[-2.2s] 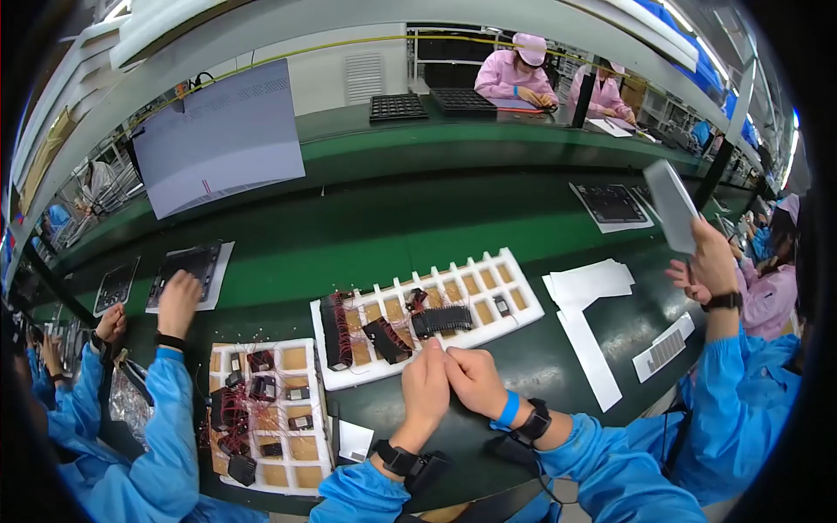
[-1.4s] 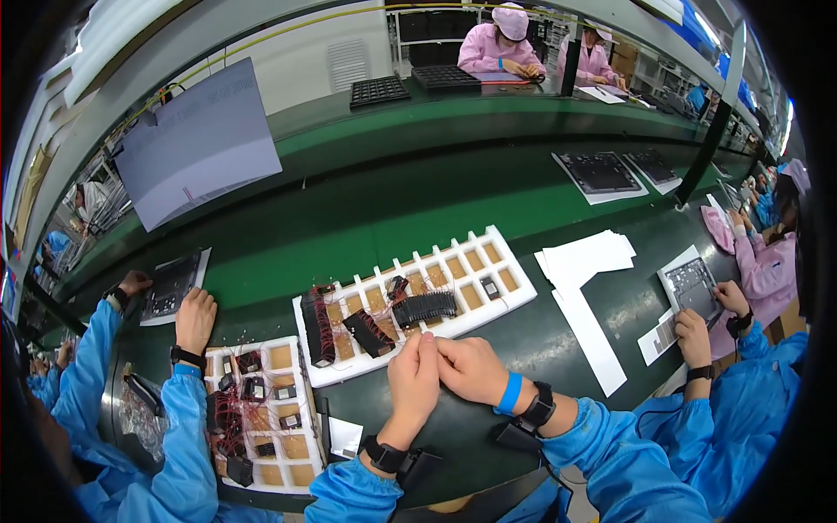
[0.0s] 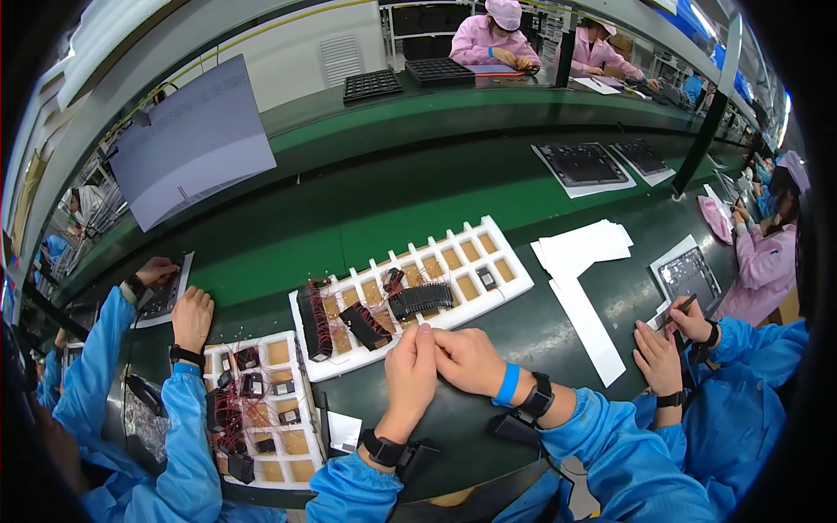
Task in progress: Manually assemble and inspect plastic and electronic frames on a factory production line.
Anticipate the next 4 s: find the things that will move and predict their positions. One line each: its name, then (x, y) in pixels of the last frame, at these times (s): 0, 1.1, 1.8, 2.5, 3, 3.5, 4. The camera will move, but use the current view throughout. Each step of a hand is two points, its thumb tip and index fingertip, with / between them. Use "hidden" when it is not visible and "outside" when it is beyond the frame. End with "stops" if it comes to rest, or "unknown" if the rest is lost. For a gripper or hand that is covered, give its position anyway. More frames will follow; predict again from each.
gray tablet frame on white sheet: (581, 163) (581, 163) (581, 163) (581, 163) (581, 163) (581, 163) (504, 151)
left hand: (424, 325)/(428, 342) (423, 325)/(427, 341) (424, 325)/(426, 342) (423, 327)/(428, 345) (433, 326)/(437, 350) (468, 338)/(457, 357) (477, 340)/(467, 358)
right hand: (426, 349)/(432, 350) (426, 348)/(433, 349) (425, 348)/(432, 348) (425, 349)/(432, 349) (456, 303)/(458, 322) (532, 212)/(543, 213) (524, 199)/(522, 195)

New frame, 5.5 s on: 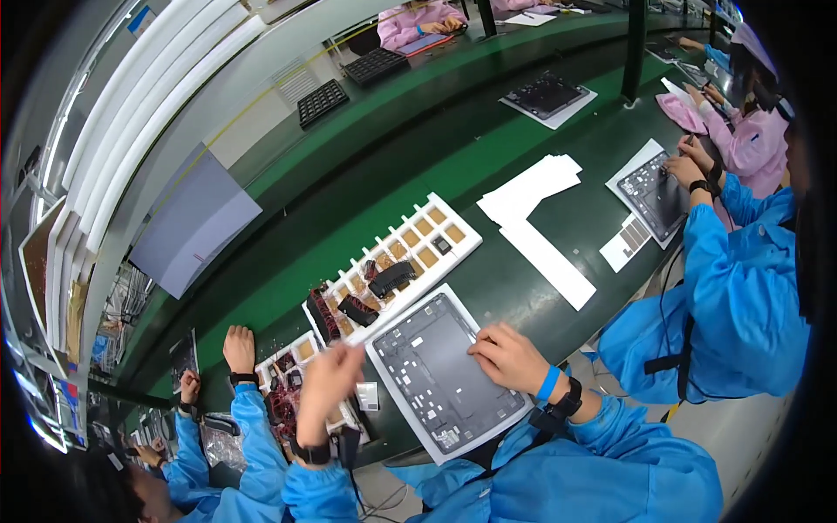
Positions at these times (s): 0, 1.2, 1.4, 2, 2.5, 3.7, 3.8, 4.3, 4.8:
small black wired speaker: hidden (341, 277) (324, 288) (420, 397) (402, 329) hidden hidden hidden hidden
left hand: (361, 347)/(360, 355) (327, 282)/(325, 276) (314, 290)/(309, 283) (414, 404)/(404, 402) (419, 386)/(410, 381) (316, 379)/(314, 367) (318, 379)/(318, 365) (320, 381)/(314, 365) (315, 384)/(311, 378)
right hand: (479, 355)/(475, 352) (478, 354)/(478, 352) (480, 355)/(479, 352) (429, 400)/(427, 388) (418, 327)/(411, 324) (420, 333)/(422, 321) stops

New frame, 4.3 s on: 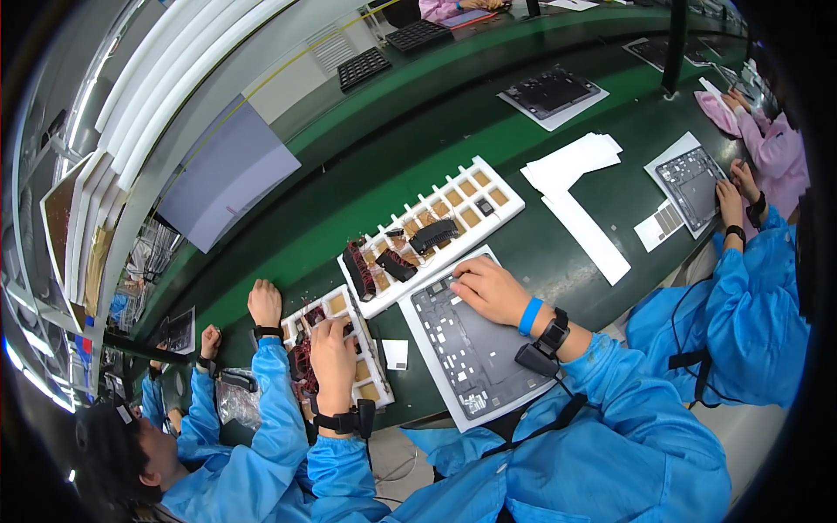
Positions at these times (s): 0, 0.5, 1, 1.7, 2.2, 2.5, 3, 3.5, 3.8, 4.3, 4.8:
small black wired speaker: hidden (345, 329) (374, 344) (476, 345) (476, 344) (473, 344) (477, 258) (466, 270) (466, 272) (470, 273) (474, 272)
left hand: (348, 339)/(345, 322) (344, 341)/(340, 334) (358, 348)/(352, 342) (476, 364)/(467, 355) (463, 359)/(464, 355) (465, 339)/(473, 340) (463, 295)/(459, 284) (467, 295)/(460, 292) (473, 300)/(461, 285) (468, 301)/(464, 278) (464, 301)/(467, 276)
right hand: (455, 289)/(462, 289) (455, 289)/(462, 290) (460, 287)/(464, 285) (477, 355)/(476, 346) (483, 339)/(469, 328) (483, 343)/(479, 333) (486, 265)/(483, 259) (486, 271)/(481, 268) (487, 275)/(481, 269) (480, 277)/(479, 270) (481, 269)/(489, 263)

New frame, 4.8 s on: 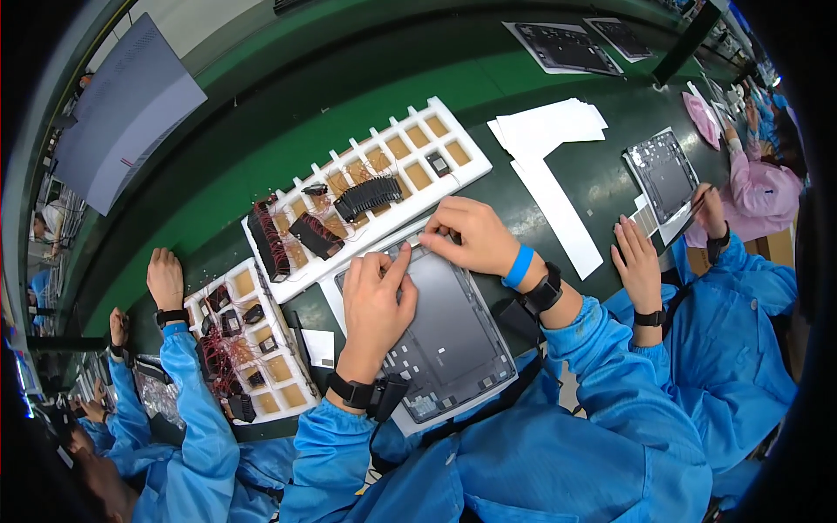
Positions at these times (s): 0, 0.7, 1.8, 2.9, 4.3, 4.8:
gray tablet frame on white sheet: (437, 332) (437, 332) (418, 361) (207, 187) (165, 228) (165, 228)
gray tablet frame on white sheet: (565, 47) (565, 47) (565, 47) (565, 47) (508, 51) (517, 51)
left hand: (403, 277)/(409, 248) (410, 274)/(409, 241) (402, 408)/(394, 384) (223, 192)/(231, 189) (193, 257)/(189, 260) (175, 243)/(179, 254)
right hand: (427, 241)/(438, 233) (428, 235)/(430, 222) (436, 246)/(442, 243) (437, 225)/(450, 239) (490, 91)/(487, 79) (494, 81)/(489, 76)

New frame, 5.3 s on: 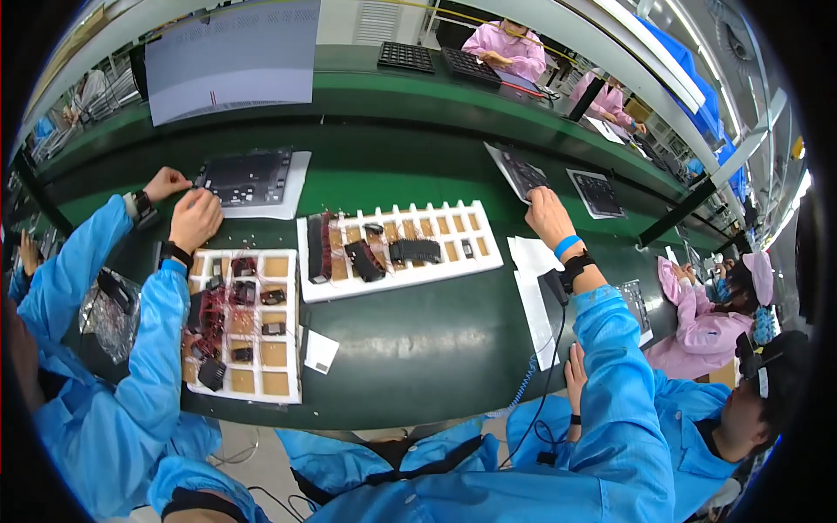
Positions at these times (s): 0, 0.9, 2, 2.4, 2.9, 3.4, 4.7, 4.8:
gray tablet frame on white sheet: (522, 174) (461, 315) (409, 405) (404, 402) (409, 395) (411, 401) stops
small black wired speaker: (467, 248) (467, 248) (467, 248) (458, 249) (450, 250) (464, 230) (366, 343) (363, 340)
left hand: (268, 362)/(212, 320) (333, 370)/(378, 364) (353, 422)/(351, 401) (346, 411)/(337, 427) (361, 420)/(349, 432) (348, 417)/(337, 429) (357, 349)/(352, 342) (346, 346)/(339, 338)
right hand: (534, 210)/(531, 200) (514, 385)/(519, 384) (649, 522)/outside (445, 275)/(446, 273) (453, 254)/(454, 249) (467, 245)/(472, 241) (382, 350)/(379, 338) (385, 346)/(380, 340)

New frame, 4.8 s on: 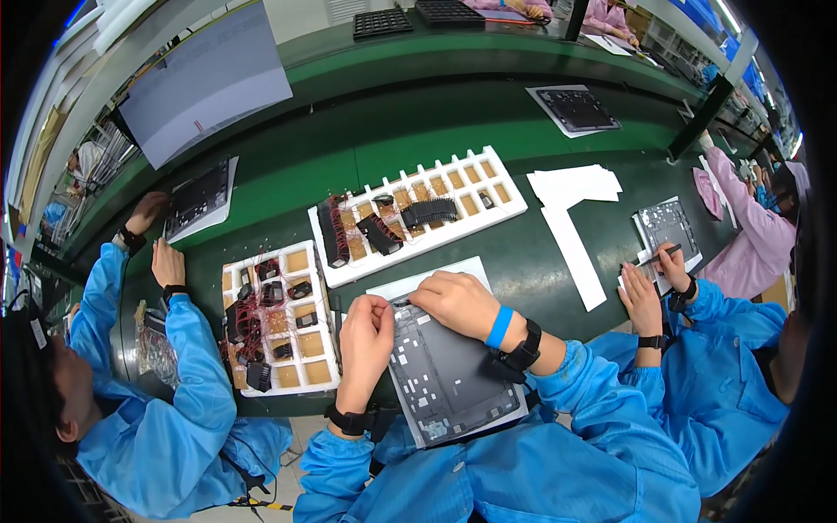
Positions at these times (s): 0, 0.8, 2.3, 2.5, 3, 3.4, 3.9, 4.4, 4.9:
small black wired speaker: hidden hidden hidden hidden (298, 290) (299, 286) (273, 270) (426, 355) (494, 281)
left hand: (387, 311)/(379, 303) (395, 314)/(386, 302) (398, 311)/(385, 302) (395, 311)/(381, 303) (293, 296)/(289, 287) (300, 288)/(292, 281) (263, 275)/(261, 272) (405, 347)/(405, 344) (415, 317)/(416, 304)
right hand: (425, 306)/(419, 300) (423, 316)/(417, 308) (419, 323)/(414, 306) (420, 325)/(412, 302) (491, 313)/(493, 314) (486, 313)/(491, 314) (485, 314)/(489, 313) (437, 366)/(438, 340) (491, 294)/(482, 283)

